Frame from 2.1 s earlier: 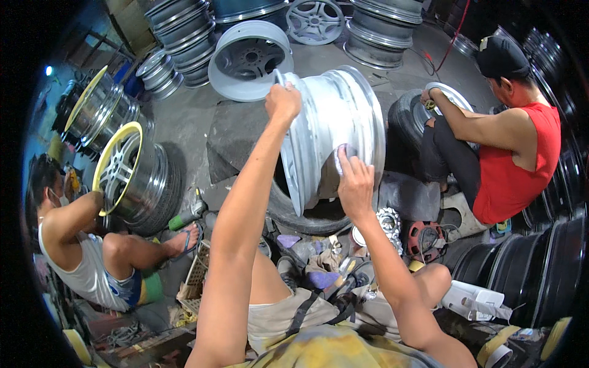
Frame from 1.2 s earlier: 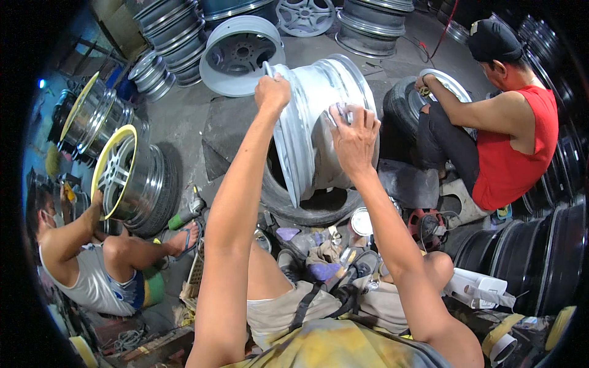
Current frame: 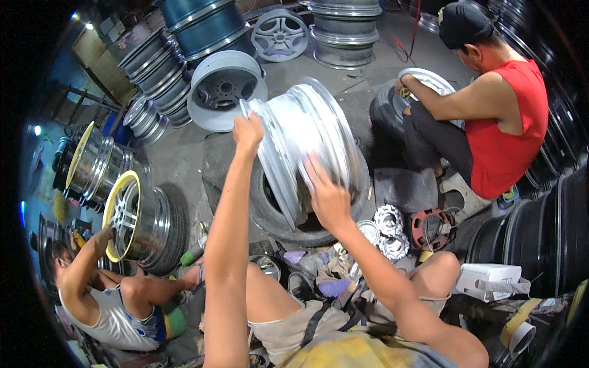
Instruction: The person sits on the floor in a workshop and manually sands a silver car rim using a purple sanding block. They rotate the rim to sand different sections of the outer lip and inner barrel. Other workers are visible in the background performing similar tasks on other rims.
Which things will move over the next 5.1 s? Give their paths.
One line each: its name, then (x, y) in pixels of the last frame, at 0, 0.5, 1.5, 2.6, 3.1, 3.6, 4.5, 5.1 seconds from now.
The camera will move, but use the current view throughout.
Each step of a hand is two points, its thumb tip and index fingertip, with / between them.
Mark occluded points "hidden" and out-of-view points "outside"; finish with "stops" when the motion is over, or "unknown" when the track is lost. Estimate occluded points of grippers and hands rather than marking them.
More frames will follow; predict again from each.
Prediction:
purple sandpaper piece: (306, 168) (314, 170) (315, 176) (364, 197) (367, 190) (372, 168) (337, 208) (302, 143)
left hand: (252, 109)/(250, 121) (259, 109)/(256, 119) (257, 110)/(254, 119) (328, 229)/(322, 210) (292, 204)/(287, 215) (274, 176)/(276, 188) (337, 203)/(343, 206) (302, 152)/(301, 137)
right hand: (315, 179)/(309, 154) (320, 183)/(317, 159) (320, 183)/(314, 161) (375, 197)/(365, 203) (367, 190)/(367, 194) (370, 170)/(367, 172) (349, 201)/(350, 194) (327, 105)/(334, 103)

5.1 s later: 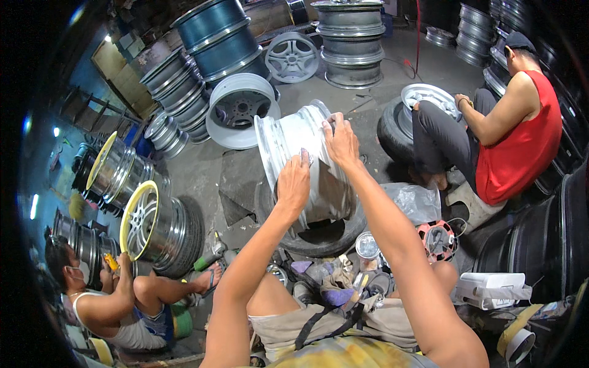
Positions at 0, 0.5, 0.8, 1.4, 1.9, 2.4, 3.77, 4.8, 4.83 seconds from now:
purple sandpaper piece: (305, 157) (302, 136) (302, 139) (295, 134) (303, 159) (305, 142) hidden (305, 164) (306, 157)
left hand: (304, 166)/(303, 152) (301, 151)/(302, 135) (303, 153)/(300, 141) (302, 153)/(301, 138) (302, 168)/(303, 150) (304, 160)/(305, 142) (312, 165)/(309, 147) (307, 176)/(308, 157) (306, 171)/(307, 152)

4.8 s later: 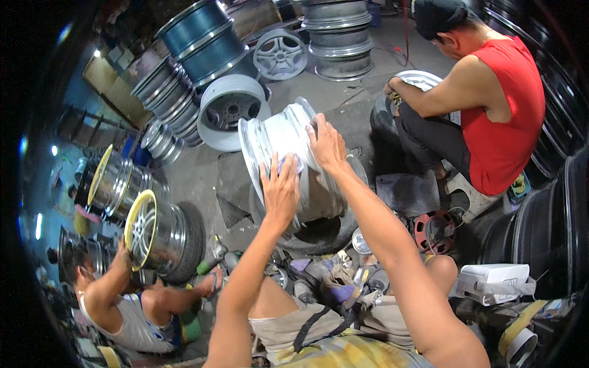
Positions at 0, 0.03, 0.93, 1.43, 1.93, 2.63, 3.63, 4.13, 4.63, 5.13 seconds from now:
purple sandpaper piece: (294, 163) (294, 155) (290, 164) (288, 168) (288, 137) hidden hidden (322, 194) (334, 196) (339, 150)
left hand: (297, 175)/(295, 155) (296, 170)/(295, 151) (295, 158)/(295, 141) (297, 176)/(296, 157) (295, 156)/(292, 139) (302, 158)/(300, 141) (303, 188)/(305, 187) (310, 194)/(323, 202) (319, 198)/(316, 197) (329, 235)/(328, 238)
right hand: (310, 127)/(318, 124) (310, 126)/(318, 123) (313, 123)/(320, 120) (312, 124)/(319, 121) (313, 124)/(320, 122) (317, 125)/(323, 122) (329, 121)/(331, 118) (325, 192)/(327, 191) (337, 196)/(335, 197) (355, 148)/(357, 146)

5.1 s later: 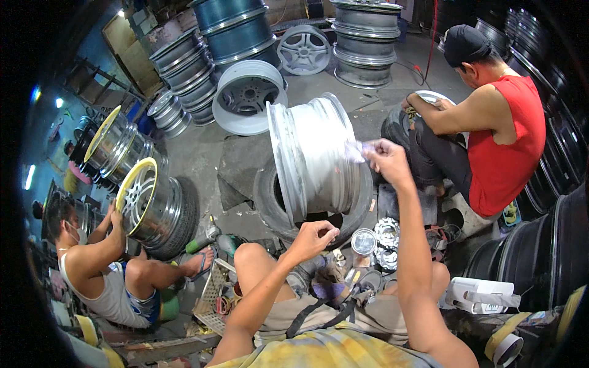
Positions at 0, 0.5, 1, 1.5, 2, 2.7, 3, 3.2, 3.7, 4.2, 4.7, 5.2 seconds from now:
purple sandpaper piece: (358, 151) (377, 206) (373, 196) (355, 209) (364, 215) (362, 210) (357, 217) (353, 230) (339, 174) (318, 132) (327, 147) (323, 126)
left hand: (335, 230)/(333, 233) (323, 179)/(318, 162) (324, 184)/(317, 155) (335, 194)/(334, 190) (333, 192)/(333, 173) (343, 217)/(345, 219) (340, 221)/(341, 222) (340, 223)/(333, 216) (279, 109)/(268, 108) (282, 111)/(278, 117) (286, 115)/(280, 118) (287, 115)/(282, 116)
right hand: (374, 151)/(375, 150) (376, 193)/(375, 198) (367, 192)/(366, 191) (360, 208)/(363, 201) (369, 217)/(371, 210) (375, 212)/(369, 205) (361, 220)/(357, 218) (348, 227)/(345, 220) (335, 180)/(337, 169) (319, 140)/(320, 129) (324, 146)/(326, 138) (324, 135)/(326, 126)

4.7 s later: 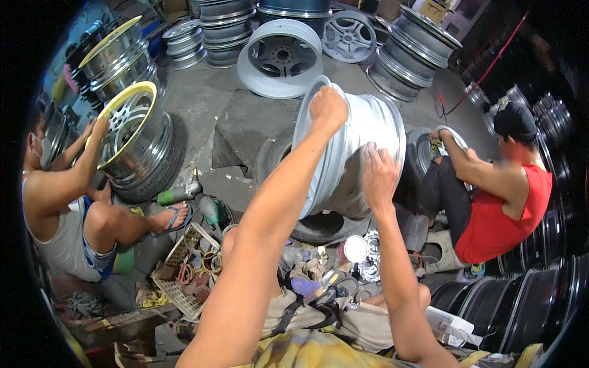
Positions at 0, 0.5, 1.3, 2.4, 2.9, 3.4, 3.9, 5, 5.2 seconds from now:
purple sandpaper piece: (371, 150) (374, 128) (361, 155) (365, 130) (362, 145) (368, 138) (369, 155) (370, 139) (365, 157)
right hand: (369, 148)/(373, 141) (373, 137)/(376, 128) (362, 159)/(365, 143) (364, 138)/(367, 126) (362, 156)/(366, 144) (370, 145)/(373, 137) (369, 156)/(371, 147) (369, 147)/(373, 136) (365, 156)/(369, 146)

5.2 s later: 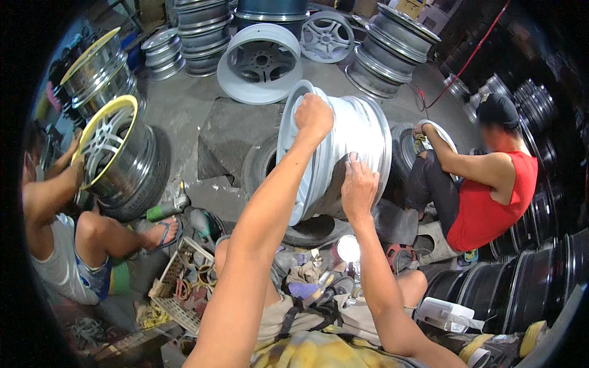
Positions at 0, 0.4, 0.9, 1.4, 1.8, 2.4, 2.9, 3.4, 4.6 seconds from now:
purple sandpaper piece: (352, 158) (355, 145) (341, 150) (346, 143) (340, 134) (353, 137) (353, 153) (357, 146) (353, 138)
right hand: (352, 157)/(355, 147) (358, 149)/(359, 140) (346, 157)/(349, 144) (346, 155)/(348, 139) (340, 150)/(341, 135) (348, 149)/(350, 137) (347, 164)/(351, 149) (353, 152)/(357, 138) (348, 153)/(349, 139)

